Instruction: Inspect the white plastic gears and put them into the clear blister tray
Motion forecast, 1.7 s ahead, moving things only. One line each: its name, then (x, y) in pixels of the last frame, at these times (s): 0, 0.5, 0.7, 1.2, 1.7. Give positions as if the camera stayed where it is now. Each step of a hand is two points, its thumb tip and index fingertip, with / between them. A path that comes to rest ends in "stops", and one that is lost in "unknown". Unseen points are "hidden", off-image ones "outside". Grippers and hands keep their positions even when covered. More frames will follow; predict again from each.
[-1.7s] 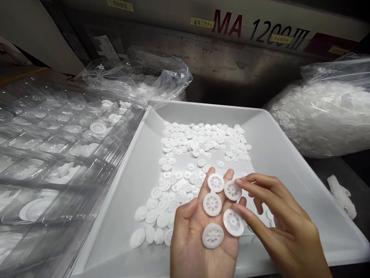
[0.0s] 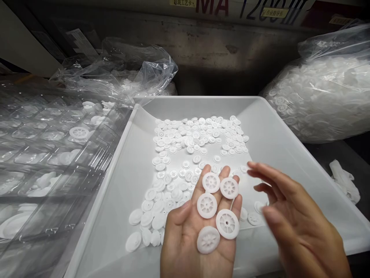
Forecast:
handful of white plastic gears: (232, 213) (250, 219) (254, 223) (256, 223) (253, 226)
right hand: (254, 203)/(254, 170) (265, 179)/(257, 157) (279, 183)/(264, 156) (283, 183)/(261, 154) (284, 184)/(251, 153)

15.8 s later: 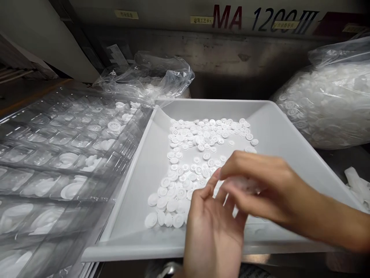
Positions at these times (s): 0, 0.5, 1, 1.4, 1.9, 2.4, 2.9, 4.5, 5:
handful of white plastic gears: (243, 185) (222, 200) (224, 199) (218, 196) (216, 198) (215, 197) (220, 203) (219, 197) (228, 201)
white plastic gear: hidden hidden (232, 180) (226, 179) (223, 181) (221, 179) (224, 178) (222, 174) (232, 177)
left hand: (210, 183)/(215, 174) (211, 171)/(218, 160) (209, 177)/(221, 161) (199, 176)/(212, 160) (198, 178)/(214, 159) (197, 177)/(212, 158) (206, 180)/(224, 160) (200, 186)/(221, 156) (212, 182)/(236, 158)
right hand: (220, 188)/(216, 187) (224, 203)/(217, 191) (242, 174)/(238, 174) (244, 178)/(236, 177) (245, 193)/(238, 189) (236, 194)/(230, 185) (242, 179)/(236, 160) unknown

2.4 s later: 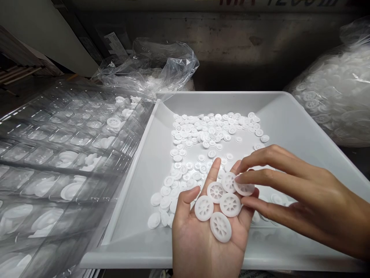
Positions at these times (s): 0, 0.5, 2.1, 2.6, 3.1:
handful of white plastic gears: (223, 203) (227, 209) (228, 206) (238, 210) (230, 210)
white plastic gear: (230, 182) (233, 181) (231, 178) (243, 181) (304, 156)
left hand: (202, 179)/(219, 158) (212, 183)/(232, 160) (205, 191)/(230, 157) (220, 186)/(248, 159) (212, 187)/(227, 161)
right hand: (248, 201)/(241, 190) (255, 185)/(249, 162) unknown

